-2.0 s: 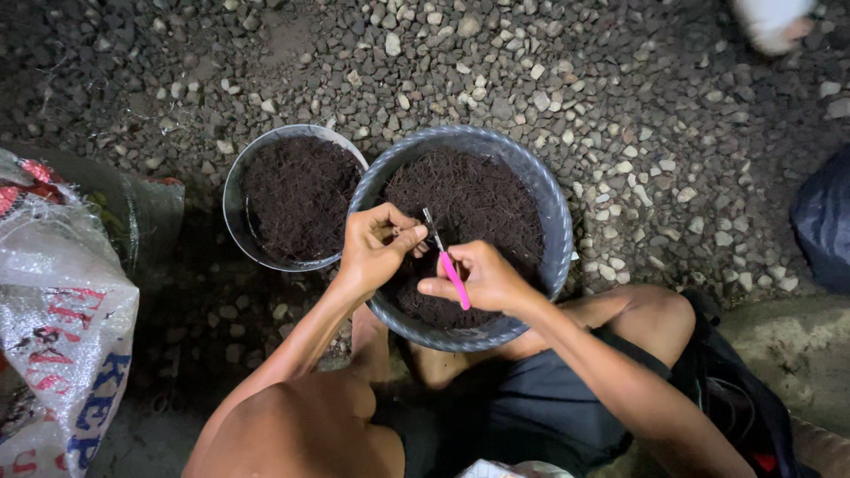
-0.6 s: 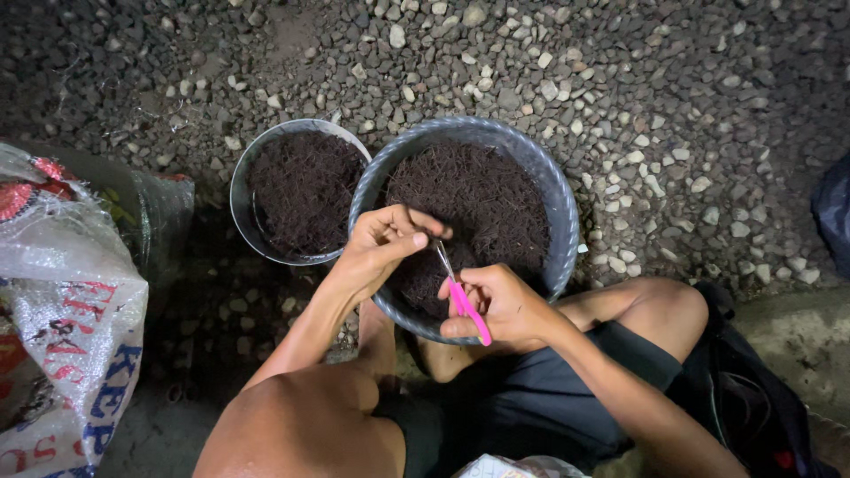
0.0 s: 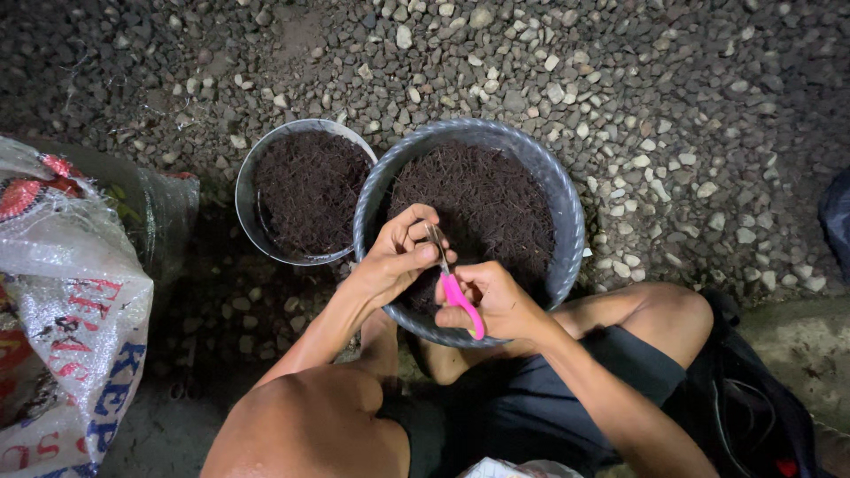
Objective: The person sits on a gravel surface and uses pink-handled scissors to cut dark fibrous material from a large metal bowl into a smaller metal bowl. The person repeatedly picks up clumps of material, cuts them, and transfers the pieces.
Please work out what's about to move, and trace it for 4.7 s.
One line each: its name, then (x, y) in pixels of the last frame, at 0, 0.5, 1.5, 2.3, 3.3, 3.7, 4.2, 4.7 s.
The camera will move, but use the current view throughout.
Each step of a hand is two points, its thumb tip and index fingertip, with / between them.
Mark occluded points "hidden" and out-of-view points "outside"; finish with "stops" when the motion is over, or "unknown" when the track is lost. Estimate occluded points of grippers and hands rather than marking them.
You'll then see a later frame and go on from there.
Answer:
pink-handled scissors: (450, 283) (453, 290) (478, 272) (480, 285) (461, 264) (476, 263) (478, 295) (488, 278)
small dark fibrous clump: (433, 238) (431, 221) hidden hidden hidden hidden hidden hidden
dark fibrous clump: hidden hidden hidden hidden (431, 227) (425, 214) (411, 204) hidden
left hand: (433, 251)/(436, 222) (424, 225)/(430, 209) (425, 240)/(427, 221) (308, 241)/(295, 203) (439, 231)/(434, 219) (433, 218)/(426, 205) (417, 213)/(406, 191) (443, 265)/(426, 242)
right hand: (437, 322)/(444, 306) (440, 326)/(439, 311) (462, 304)/(471, 297) (476, 322)/(479, 281) (446, 292)/(451, 287) (462, 286)/(457, 274) (471, 320)/(489, 331) (480, 304)/(481, 311)

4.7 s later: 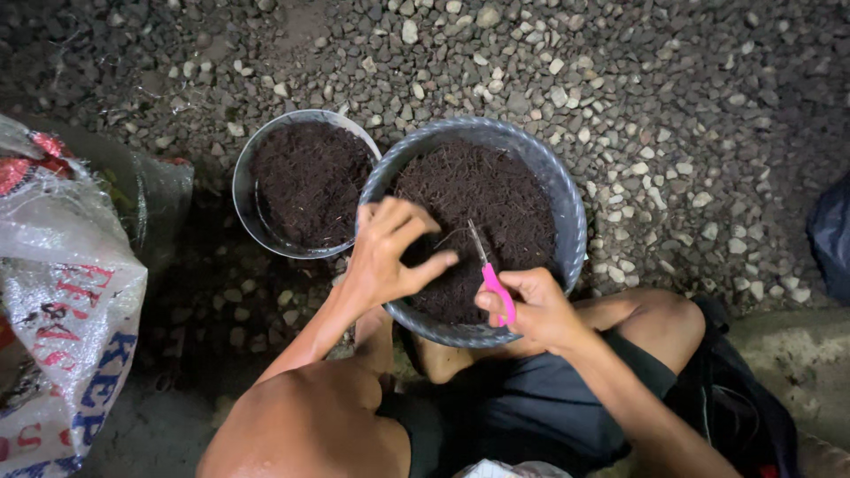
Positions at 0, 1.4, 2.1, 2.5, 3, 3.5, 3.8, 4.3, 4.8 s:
pink-handled scissors: (489, 274) (466, 273) (466, 276) (458, 255) (458, 262) (463, 278) (463, 274) (467, 284) (438, 260)
dark fibrous clump: hidden hidden (429, 214) (432, 221) (436, 227) (446, 239) (440, 229) (431, 183) (434, 201)
left hand: (447, 259)/(430, 235) (432, 243)/(422, 224) (420, 226)/(418, 207) (436, 233)/(423, 210) (439, 235)/(436, 226) (445, 251)/(428, 246) (439, 242)/(422, 235) (425, 194)/(423, 165) (430, 202)/(423, 194)
right hand: (481, 300)/(481, 307) (460, 292)/(455, 304) (455, 310)/(450, 293) (441, 283)/(450, 281) (442, 292)/(453, 286) (451, 310)/(457, 303) (443, 302)/(460, 306) (449, 317)/(448, 306) (419, 279)/(413, 284)

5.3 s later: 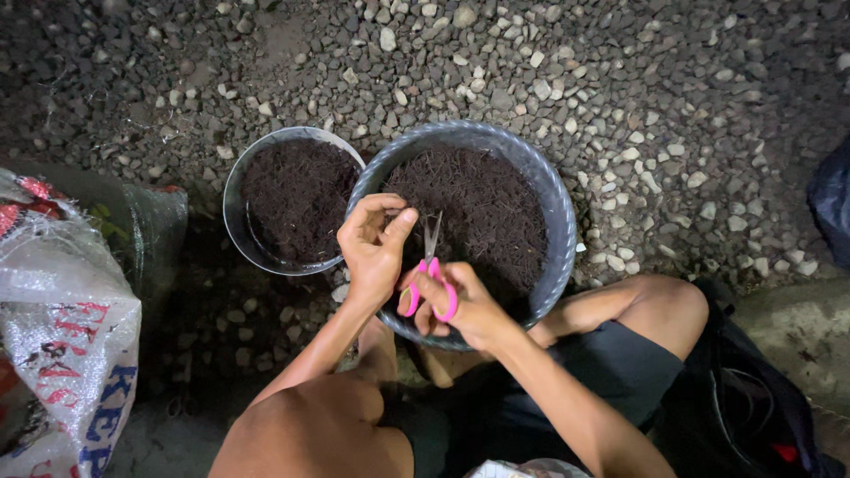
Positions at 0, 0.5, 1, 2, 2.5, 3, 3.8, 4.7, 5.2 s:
pink-handled scissors: (429, 266) (436, 259) (453, 266) (471, 272) (452, 300) (453, 304) (447, 308) (441, 309) (520, 267)
dark fibrous clump: (416, 212) (430, 222) (445, 229) (419, 229) (414, 217) (425, 250) (430, 259) (432, 242) (440, 237)
left hand: (412, 215)/(402, 207) (425, 228)/(419, 225) (443, 235)/(440, 229) (415, 239)/(411, 229) (414, 229)/(416, 216) (423, 265)/(415, 246) (427, 275)/(437, 249) (424, 246)/(431, 239) (429, 242)/(436, 229)
right hand: (417, 277)/(405, 293) (416, 282)/(421, 285) (439, 288)/(436, 288) (455, 296)/(452, 294) (432, 338)/(438, 315) (448, 357)/(441, 329) (431, 346)/(445, 345) (429, 346)/(430, 340) (494, 299)/(488, 288)

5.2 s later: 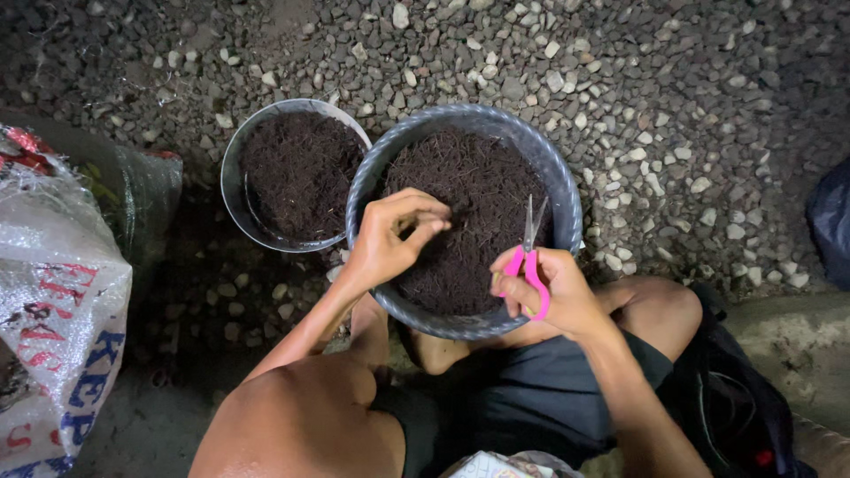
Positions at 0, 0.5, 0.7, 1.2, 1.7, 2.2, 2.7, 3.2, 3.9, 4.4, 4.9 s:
pink-handled scissors: (526, 256) (471, 275) (469, 266) (515, 266) (532, 278) (476, 265) (460, 270) (460, 260) (505, 283) (484, 276) (458, 285)
left hand: (437, 224)/(445, 212) (443, 213)/(424, 212) (450, 227)/(430, 222) (451, 238)/(444, 222) (462, 252)/(463, 245) (448, 242)/(445, 232) (438, 223)/(434, 217) (437, 227)/(434, 217) (294, 186)/(289, 178) (354, 228)/(347, 215) (441, 244)/(436, 234)
right hand: (499, 286)/(493, 275) (459, 295)/(447, 300) (469, 281)/(449, 298) (515, 277)/(489, 291) (518, 313)/(508, 289) (462, 300)/(467, 288) (453, 291)/(444, 288) (445, 282)/(446, 291) (502, 294)/(488, 302) (471, 296)/(475, 313) (441, 315)/(446, 317)

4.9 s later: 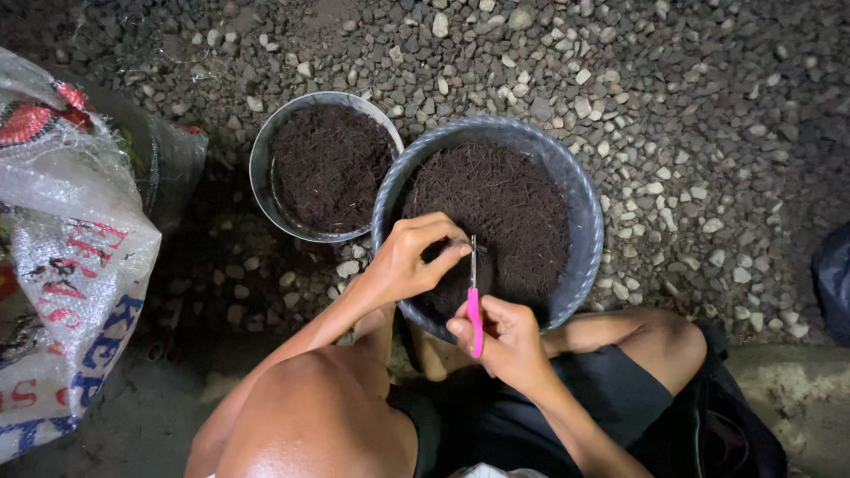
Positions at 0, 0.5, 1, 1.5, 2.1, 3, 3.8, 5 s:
pink-handled scissors: (474, 295) (472, 278) (515, 278) (518, 286) (505, 284) (499, 286) (491, 284) (451, 288)
left hand: (464, 252)/(461, 241) (455, 251)/(451, 241) (347, 193)/(328, 130) (321, 182)/(322, 153) (344, 208)/(329, 148) (335, 207)/(313, 154) (326, 169)/(303, 117) (407, 150)/(400, 150)
right hand: (454, 322)/(457, 325) (466, 291)/(456, 307) (490, 297)/(486, 278) (488, 328)/(488, 276) (478, 322)/(487, 273) (472, 320)/(479, 277) (467, 317)/(482, 271) (441, 320)/(436, 290)

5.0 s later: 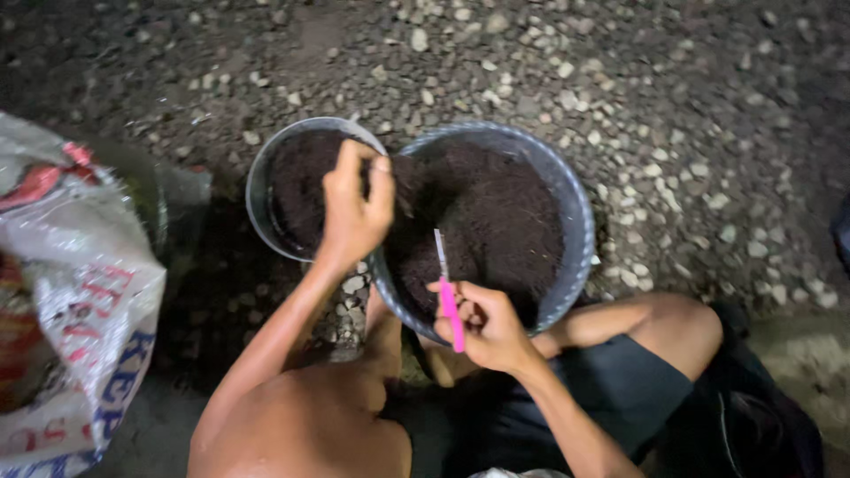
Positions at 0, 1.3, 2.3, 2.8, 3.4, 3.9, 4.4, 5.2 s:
pink-handled scissors: (446, 289) (465, 256) (469, 240) (452, 279) (459, 257) (462, 261) (468, 264) (456, 266)
dark fibrous clump: (398, 179) (447, 201) (453, 201) (443, 191) (443, 215) (442, 221) stops
left hand: (382, 162)/(376, 163) (439, 176)/(428, 186) (449, 197)/(436, 213) (426, 175)/(428, 182) (450, 222)/(442, 219) (447, 224)/(443, 221) (441, 228)/(442, 220) (437, 227)/(437, 222)
right hand: (439, 322)/(432, 293) (465, 272)/(445, 280) (461, 250)/(455, 275) (436, 294)/(432, 286) (435, 278)/(442, 286) (435, 283)/(453, 286) (447, 287)/(463, 293) (434, 286)/(446, 293)

